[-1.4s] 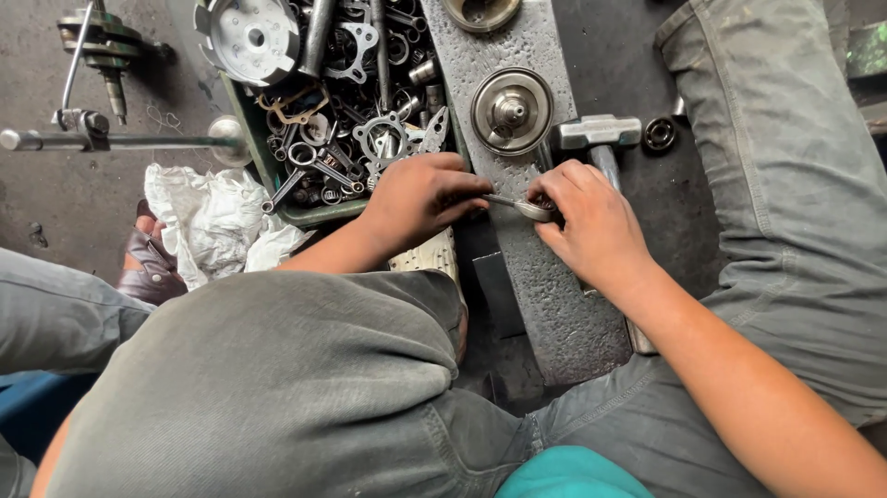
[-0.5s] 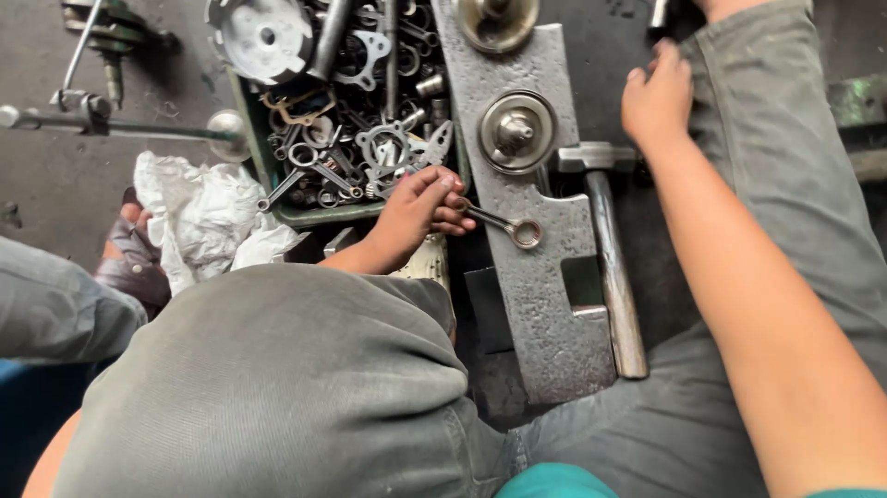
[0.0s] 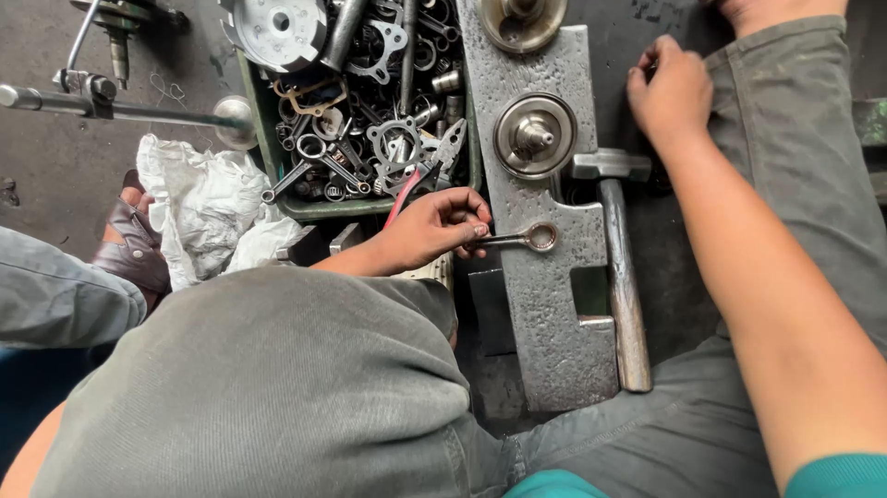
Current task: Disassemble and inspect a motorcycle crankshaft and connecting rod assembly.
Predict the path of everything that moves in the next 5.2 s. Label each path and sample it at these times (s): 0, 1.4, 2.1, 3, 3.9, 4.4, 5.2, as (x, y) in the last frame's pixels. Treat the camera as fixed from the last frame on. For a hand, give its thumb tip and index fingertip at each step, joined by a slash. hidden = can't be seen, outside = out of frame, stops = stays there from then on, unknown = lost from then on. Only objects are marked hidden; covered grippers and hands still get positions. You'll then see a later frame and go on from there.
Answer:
steel connecting rod: (510, 239) (519, 244) (526, 244) (525, 242) (535, 240) (878, 24) hidden
short steel crank pin: (649, 69) hidden (557, 244) (554, 246) (557, 255) hidden hidden
left hand: (480, 228)/(484, 224) (493, 250)/(478, 245) (497, 246)/(504, 250) (492, 241)/(497, 240) (515, 237)/(509, 234) (496, 130)/(512, 141) (468, 105)/(479, 117)
right hand: (640, 71)/(652, 62) (552, 248)/(580, 204) (547, 268)/(553, 212) (548, 267)/(552, 221) (551, 263)/(563, 223) (811, 78)/(820, 64) (838, 42)/(870, 24)

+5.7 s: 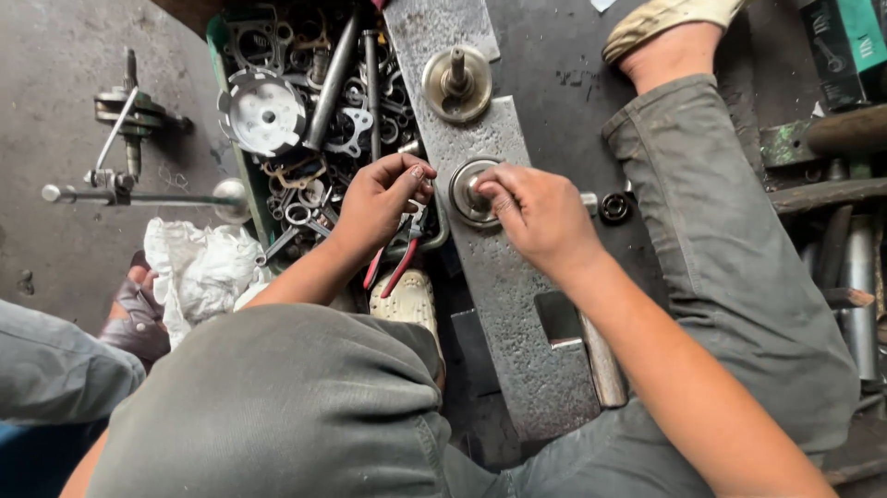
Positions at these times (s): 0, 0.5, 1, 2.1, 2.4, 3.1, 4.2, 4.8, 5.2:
crankshaft half with short shaft: (478, 192) (534, 215) (525, 211) (543, 209) (545, 209) (530, 189) stops
left hand: (420, 171)/(432, 179) (396, 156)/(410, 161) (410, 187)/(422, 192) (494, 269)/(524, 216) (496, 273)/(525, 216) (549, 244)/(585, 217) (793, 348)/(790, 350) (819, 338)/(824, 339) (797, 318)/(798, 316)
right hand: (485, 191)/(480, 180) (568, 192)/(556, 187) (545, 200)/(534, 202) (562, 195)/(550, 198) (564, 192)/(553, 196) (840, 305)/(835, 292) (833, 406)/(831, 401) (862, 430)/(870, 419) (813, 403)/(833, 401)

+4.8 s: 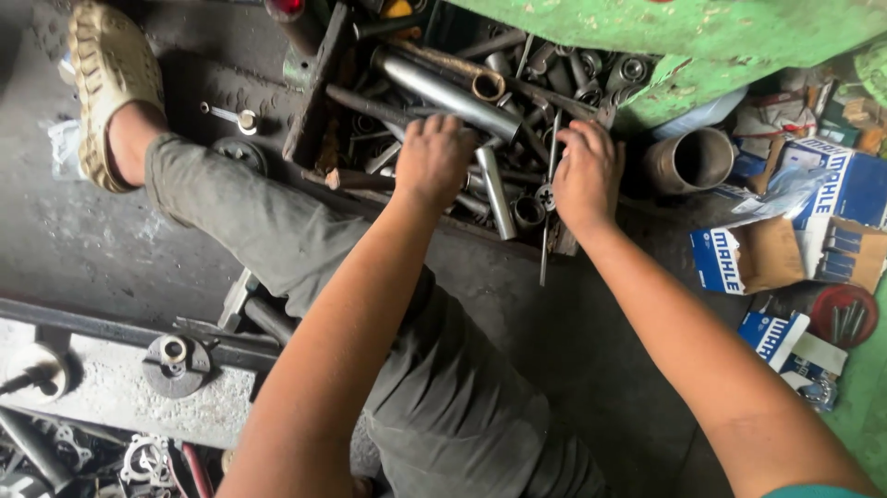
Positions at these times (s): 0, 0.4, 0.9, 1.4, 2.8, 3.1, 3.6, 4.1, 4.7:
long steel punch: hidden hidden (444, 85) outside (61, 382) (67, 369) (87, 348) (91, 343) (112, 328)
left hand: (457, 154)/(468, 143) (437, 157)/(444, 148) (158, 238)/(149, 216) (15, 373)/outside (66, 345)/(77, 322) (78, 344)/(88, 324) (97, 341)/(100, 325) (102, 338)/(101, 324) (123, 327)/(117, 318)
right hand: (567, 152)/(561, 138) (539, 166)/(549, 144) (421, 117)/(418, 110) outside (182, 240)/(184, 231) (237, 152)/(251, 138) (70, 205)/(98, 191) (23, 408)/(21, 384) outside

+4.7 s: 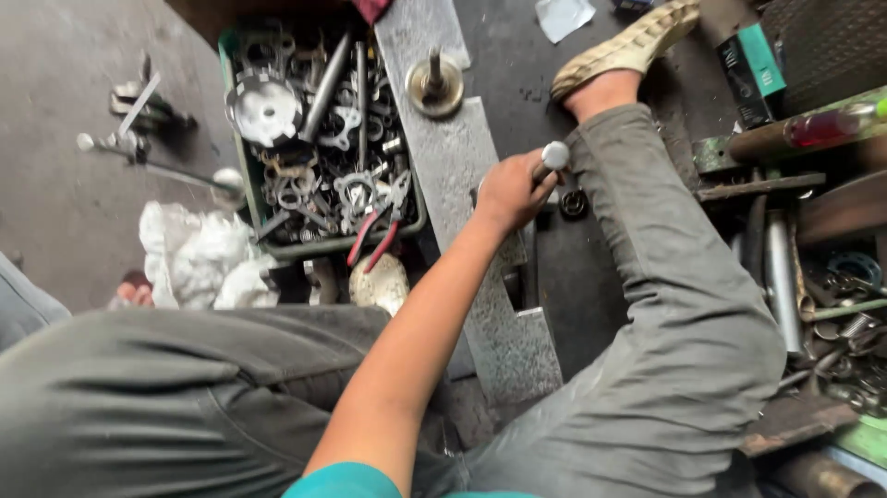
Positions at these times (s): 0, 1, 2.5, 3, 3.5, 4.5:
crankshaft half with short shaft: (535, 193) (535, 193) (505, 211) (485, 200) (493, 185) (493, 185)
thin metal ring: hidden hidden (524, 200) (552, 164) (541, 153) (553, 142)
long steel punch: (549, 163) (490, 73) hidden hidden hidden hidden
dark-handled hammer: hidden (762, 180) (771, 241) stops
left hand: (557, 172)/(559, 163) (537, 88)/(547, 89) (523, 235)/(510, 174) (500, 221)/(457, 163) (514, 115)/(517, 47) (506, 150)/(512, 145)
right hand: (667, 118)/(675, 86) (797, 172)/(782, 169) (525, 182)/(514, 192) (574, 151)/(554, 160) (569, 137)/(547, 147) (595, 127)/(556, 133)

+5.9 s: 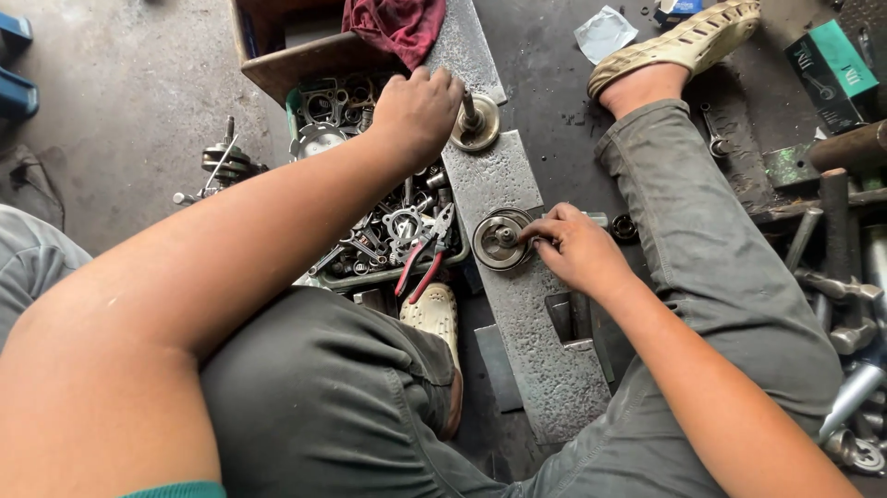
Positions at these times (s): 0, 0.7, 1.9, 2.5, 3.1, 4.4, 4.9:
crankshaft half with short shaft: (502, 239) (502, 239) (512, 252) (364, 412) outside hidden hidden
crankshaft half with long shaft: (473, 122) (461, 150) hidden (360, 464) outside hidden hidden
thin metal ring: (507, 235) (511, 245) (517, 255) hidden hidden hidden hidden
assembled crankshaft with connecting rod: (227, 165) (227, 165) (227, 165) (227, 165) (227, 165) (207, 204) (237, 182)
left hand: (445, 111)/(450, 89) (449, 125)/(427, 129) (511, 253)/(497, 238) (352, 486)/(336, 485) outside (152, 204)/(146, 213) (213, 180)/(205, 204)
right hand: (539, 246)/(525, 237) (549, 214)/(546, 199) (531, 228)/(529, 214) (309, 404)/(289, 381) outside (262, 167)/(257, 167) (302, 187)/(298, 184)

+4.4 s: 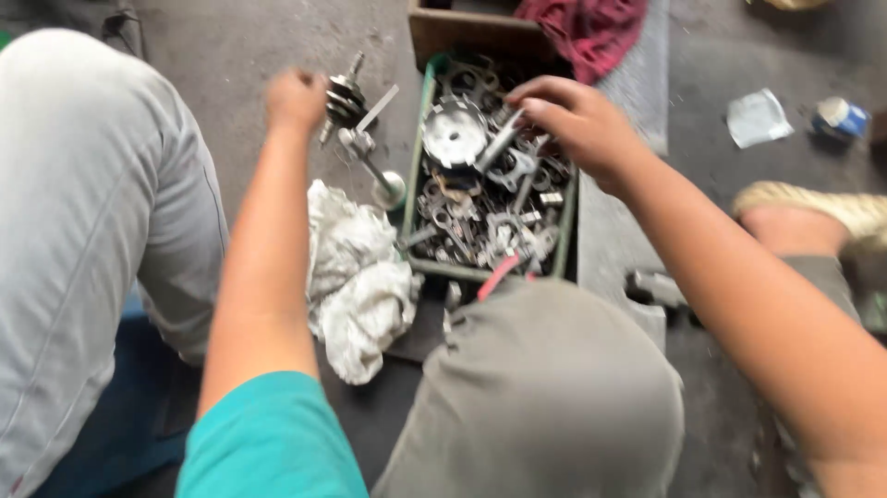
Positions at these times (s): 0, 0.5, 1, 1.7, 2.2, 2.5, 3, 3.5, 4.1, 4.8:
assembled crankshaft with connecting rod: (342, 100) (380, 93) (555, 133) (707, 300) (485, 367) (470, 344) (487, 318) (475, 321) (478, 312) (476, 325)
left hand: (323, 74)/(308, 79) (388, 85)/(360, 101) (570, 187)/(567, 122) unknown
right hand: (531, 110)/(513, 105) (539, 147)/(525, 141) (804, 360)/(771, 316) (864, 372)/(771, 350) (536, 366)/(487, 378) (512, 349)/(464, 358) (523, 336)/(471, 339) (518, 331)/(477, 348) (488, 385)/(472, 380) (482, 399)/(474, 388)

